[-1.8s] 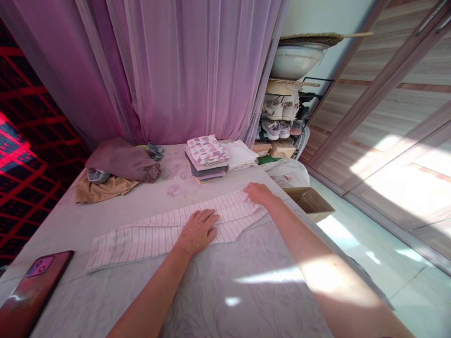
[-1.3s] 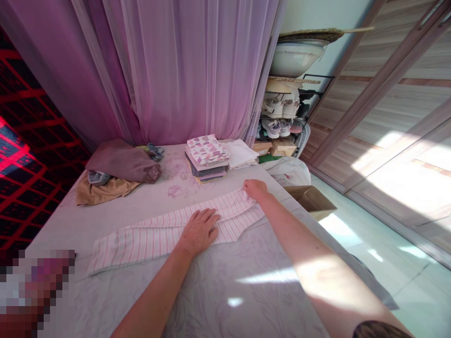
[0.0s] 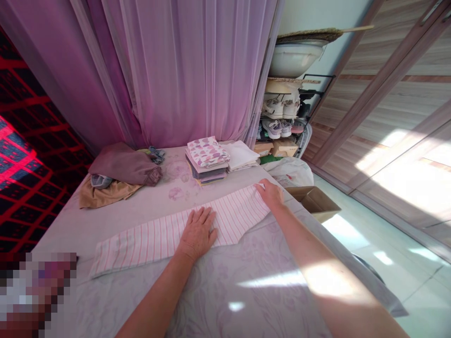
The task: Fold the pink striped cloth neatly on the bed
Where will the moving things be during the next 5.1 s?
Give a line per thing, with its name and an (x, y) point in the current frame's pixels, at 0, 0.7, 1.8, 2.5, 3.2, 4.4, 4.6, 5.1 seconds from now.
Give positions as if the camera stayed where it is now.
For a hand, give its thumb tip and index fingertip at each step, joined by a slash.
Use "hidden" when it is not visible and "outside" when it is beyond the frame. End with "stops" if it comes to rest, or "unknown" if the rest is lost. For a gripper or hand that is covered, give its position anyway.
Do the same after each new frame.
left hand: (215, 228)/(216, 213) (217, 227)/(212, 210) (217, 227)/(211, 210) (159, 249)/(155, 234) (108, 262)/(101, 257) (101, 261)/(96, 245) (102, 261)/(97, 245) (101, 261)/(105, 246)
right hand: (256, 184)/(260, 185) (250, 192)/(246, 187) (246, 228)/(239, 223) (235, 237)/(230, 226) (232, 243)/(229, 226) (141, 249)/(144, 229) (122, 261)/(126, 239) (110, 258)/(117, 238)

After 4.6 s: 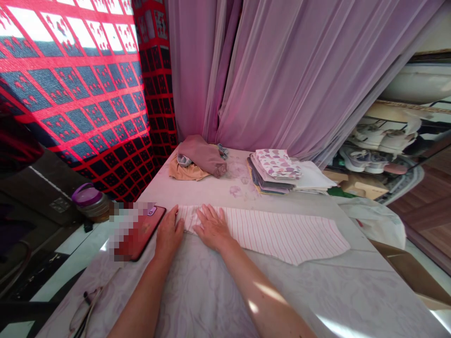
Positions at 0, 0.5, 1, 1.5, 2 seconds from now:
right hand: (194, 225)/(195, 210) (186, 219)/(189, 206) (224, 217)/(225, 205) (283, 223)/(283, 213) (298, 224)/(304, 216)

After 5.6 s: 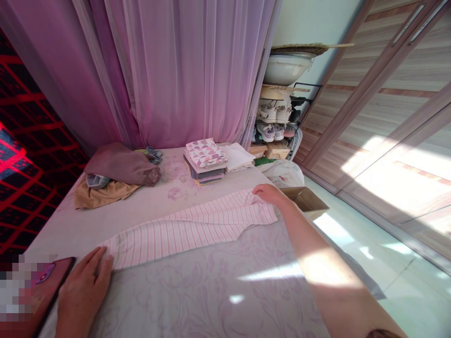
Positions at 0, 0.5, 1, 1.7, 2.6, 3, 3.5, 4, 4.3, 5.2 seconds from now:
left hand: (107, 258)/(107, 250) (109, 258)/(108, 250) (107, 258)/(107, 248) (107, 257)/(107, 250) (106, 257)/(105, 251) (106, 257)/(105, 251) (107, 258)/(105, 249) (97, 263)/(94, 248) (105, 261)/(98, 252) (104, 260)/(100, 252)
right hand: (259, 194)/(254, 196) (284, 224)/(264, 210) (260, 189)/(259, 189) (254, 188)/(255, 184) (238, 202)/(237, 193) (229, 209)/(228, 198) (210, 227)/(209, 213) (178, 238)/(178, 221) (177, 240)/(177, 223) (125, 260)/(126, 240)

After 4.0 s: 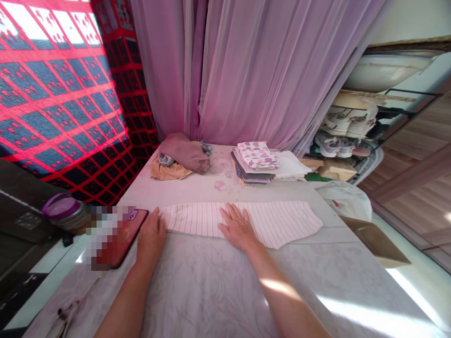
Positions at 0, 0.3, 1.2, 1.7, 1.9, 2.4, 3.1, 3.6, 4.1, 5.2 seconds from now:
pink striped pants: (236, 223) (236, 223) (236, 223) (234, 222) (235, 222) (237, 222) (243, 223) (256, 220) stops
left hand: (162, 219)/(160, 208) (167, 219)/(162, 212) (167, 218)/(164, 211) (164, 214)/(158, 206) (158, 211)/(161, 207) (147, 209)/(166, 202) (152, 209)/(172, 204) (152, 209)/(167, 203) (154, 209)/(169, 204) (174, 216)/(180, 210)
right hand: (221, 223)/(221, 209) (219, 225)/(220, 210) (180, 224)/(181, 210) (180, 225)/(182, 212) (183, 224)/(183, 212) (182, 226)/(178, 216) (191, 216)/(190, 216) (237, 211)/(234, 212) (252, 221)/(250, 218) (267, 218)/(262, 215)

